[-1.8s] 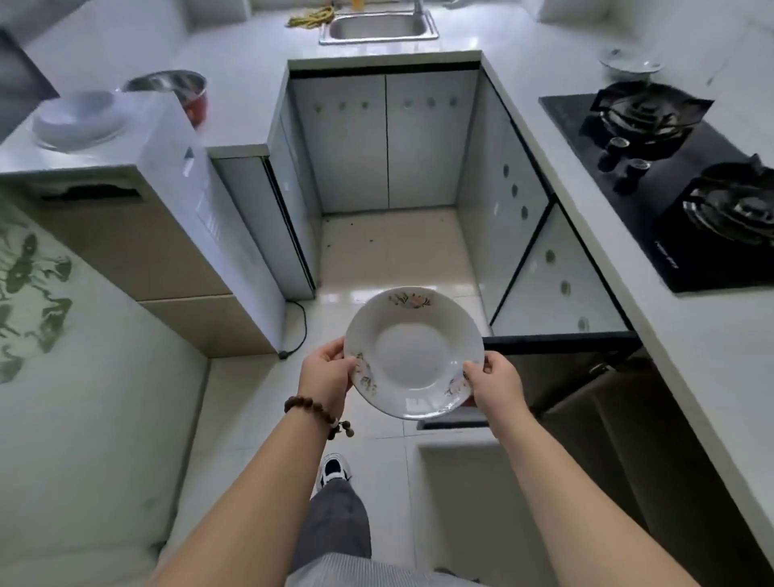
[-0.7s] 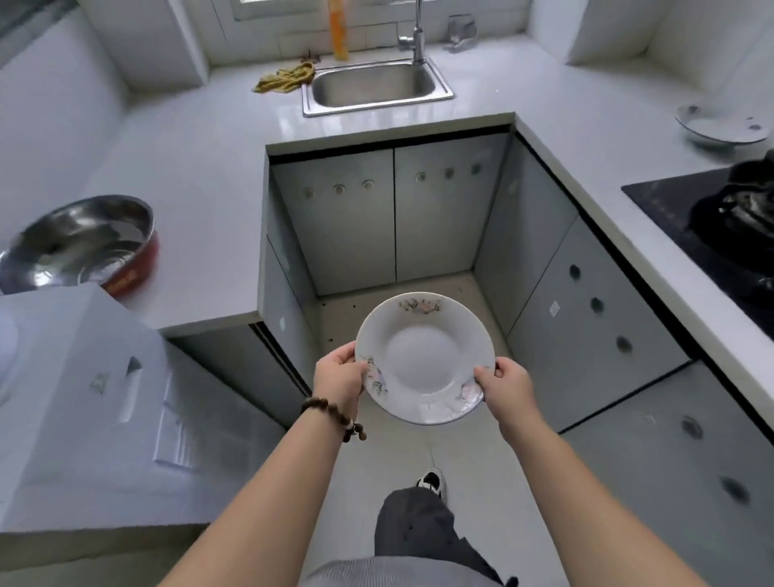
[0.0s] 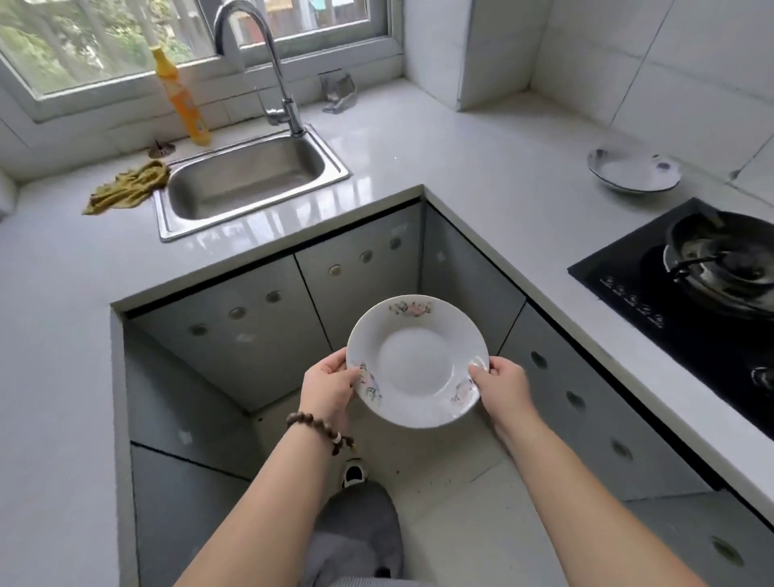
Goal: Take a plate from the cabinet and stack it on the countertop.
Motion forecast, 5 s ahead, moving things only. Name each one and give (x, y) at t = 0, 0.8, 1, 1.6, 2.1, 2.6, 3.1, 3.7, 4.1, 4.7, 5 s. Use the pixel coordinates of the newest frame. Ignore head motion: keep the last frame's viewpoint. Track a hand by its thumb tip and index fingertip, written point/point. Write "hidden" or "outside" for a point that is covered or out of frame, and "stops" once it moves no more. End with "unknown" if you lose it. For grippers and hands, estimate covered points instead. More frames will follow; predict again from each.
white plate with rose pattern: (417, 361) (493, 223) (529, 205) (605, 155) (635, 149) (636, 161) (634, 164) (634, 149) stops
left hand: (359, 375)/(366, 350) (449, 207)/(458, 198) (487, 189)/(497, 181) (568, 135)/(581, 125) (597, 137)/(612, 129) (599, 140)/(608, 144) (601, 139)/(608, 144) (601, 108)/(603, 116) (613, 120)/(615, 132) (624, 162)/(625, 180) (620, 192)/(618, 212)
right hand: (472, 374)/(476, 381) (529, 248)/(524, 253) (563, 229)/(557, 241) (636, 180)/(630, 178) (667, 173)/(659, 170) (664, 180)/(660, 182) (663, 182)/(663, 186) (688, 165)/(674, 179) (688, 173)/(674, 173) (667, 227)/(659, 227) (646, 264)/(637, 263)

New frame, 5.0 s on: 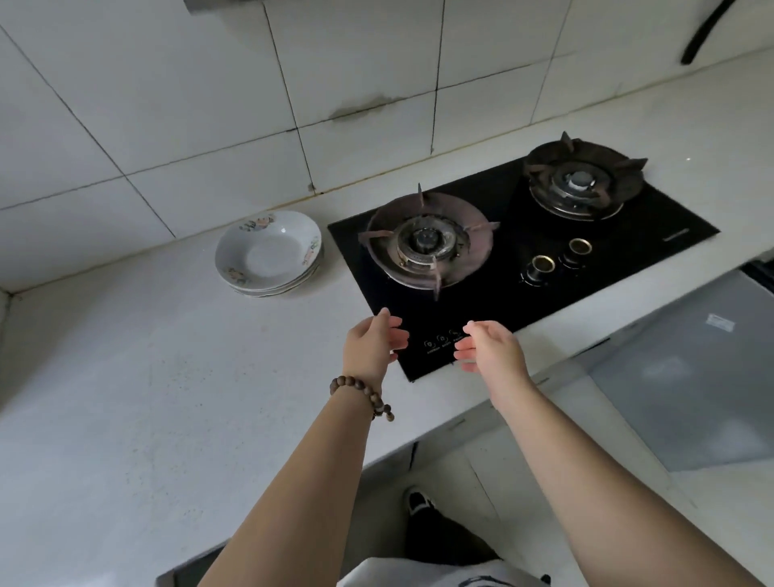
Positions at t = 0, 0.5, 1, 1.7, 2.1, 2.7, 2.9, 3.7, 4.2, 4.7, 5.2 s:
left hand: (382, 311)/(403, 323) (540, 375)/(551, 396) outside outside outside outside outside outside outside outside outside
right hand: (471, 325)/(464, 331) (634, 438)/(624, 441) outside outside outside outside outside outside outside outside outside

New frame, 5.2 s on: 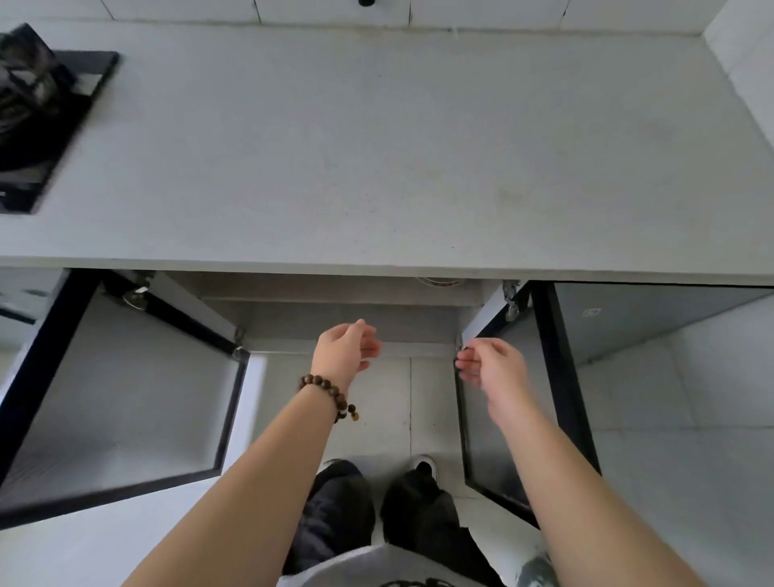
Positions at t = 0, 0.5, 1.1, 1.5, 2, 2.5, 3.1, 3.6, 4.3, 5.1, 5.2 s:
pair of stacked plates with pink flowers: (441, 282) (441, 282) (441, 282) (442, 258) (438, 261) (406, 281) (352, 358) (267, 377) outside outside outside
left hand: (359, 323)/(374, 334) (377, 320)/(388, 327) (395, 275)/(397, 275) (413, 254)/(402, 244) (408, 264)/(409, 259) (374, 286)/(376, 278) (312, 375)/(303, 356) (215, 420)/(200, 396) outside outside outside
right hand: (473, 346)/(466, 345) (446, 339)/(440, 338) (458, 293)/(455, 291) (464, 262)/(470, 264) (466, 271)/(473, 264) (434, 281)/(435, 279) (390, 355)/(391, 350) (312, 357)/(322, 336) (36, 478)/(48, 469) outside outside

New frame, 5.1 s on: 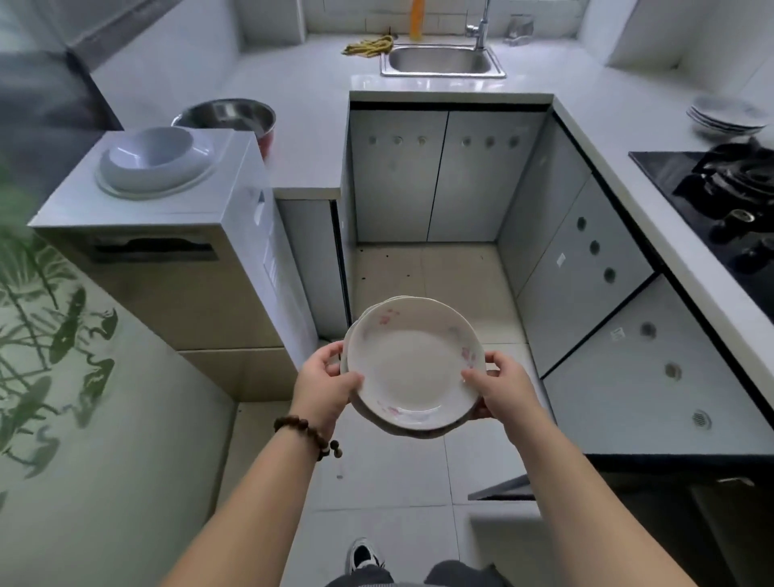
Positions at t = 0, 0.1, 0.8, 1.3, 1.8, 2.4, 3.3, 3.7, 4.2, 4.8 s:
pair of stacked plates with pink flowers: (414, 364) (410, 350) (450, 228) (478, 186) (501, 135) (557, 127) (677, 122) (712, 136) (722, 151) (717, 157)
left hand: (361, 382)/(350, 345) (357, 363)/(347, 329) (411, 216)/(411, 197) (445, 163)/(448, 150) (468, 102)/(476, 91) (532, 83)/(549, 66) (659, 60)/(670, 60) (696, 75)/(707, 74) (715, 87)/(720, 90) (707, 90)/(706, 93)
right hand: (466, 374)/(468, 361) (459, 356)/(461, 346) (487, 223)/(489, 222) (513, 174)/(513, 172) (525, 118)/(526, 118) (579, 113)/(583, 112) (698, 92)/(703, 97) (735, 99)/(739, 103) (750, 115)/(755, 126) (745, 121)/(754, 129)

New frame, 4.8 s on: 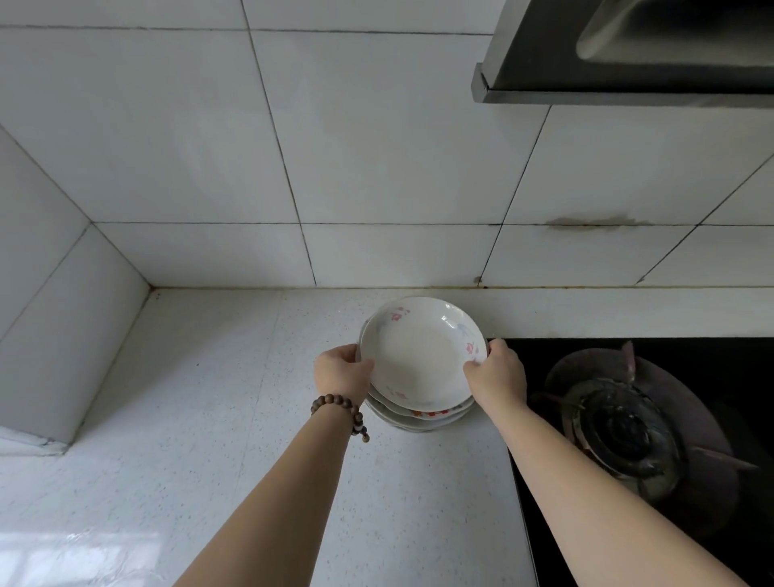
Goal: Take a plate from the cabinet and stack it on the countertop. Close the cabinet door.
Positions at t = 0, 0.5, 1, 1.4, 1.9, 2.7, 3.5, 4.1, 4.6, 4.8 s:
pair of stacked plates with pink flowers: (422, 355) (418, 360) (422, 361) (433, 371) stops
left hand: (363, 371)/(367, 375) (364, 367)/(361, 381) (363, 367)/(367, 386) (380, 410)/(393, 419) (473, 489)/(489, 501) outside unknown
right hand: (472, 362)/(485, 354) (468, 367)/(485, 359) (476, 379)/(478, 384) (522, 420)/(517, 410) (619, 534)/(605, 532) outside unknown

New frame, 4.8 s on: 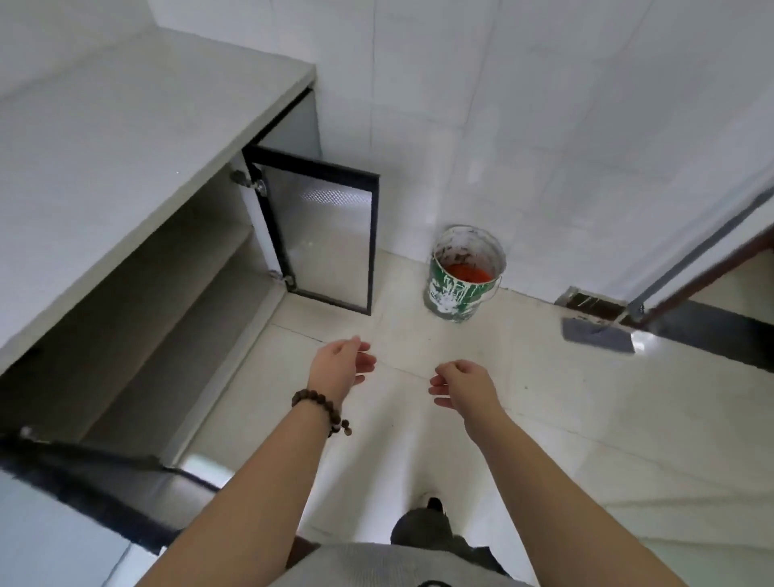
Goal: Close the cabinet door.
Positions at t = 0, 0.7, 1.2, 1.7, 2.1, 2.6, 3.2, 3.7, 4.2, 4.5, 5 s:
grey cabinet door with black frame: (115, 496) (115, 496) (128, 489) (124, 492) (134, 460) (153, 403) (126, 369) (126, 353) (116, 354) (123, 342) (123, 342)
left hand: (354, 339)/(370, 350) (226, 382)/(248, 378) (93, 512)/(102, 490) (118, 557)/(142, 536) (162, 480)/(187, 459) (201, 348)/(208, 336) (179, 273)/(178, 267) (145, 258)/(145, 252) (141, 257)/(140, 253) (177, 232)/(177, 222) (260, 173)/(266, 172)
right hand: (440, 369)/(434, 372) (291, 348)/(289, 356) (156, 430)/(154, 433) (144, 508)/(135, 511) (197, 443)/(181, 452) (237, 327)/(233, 331) (192, 267)/(189, 269) (160, 247)/(158, 253) (159, 242)/(149, 245) (197, 220)/(186, 221) (301, 170)/(297, 174)

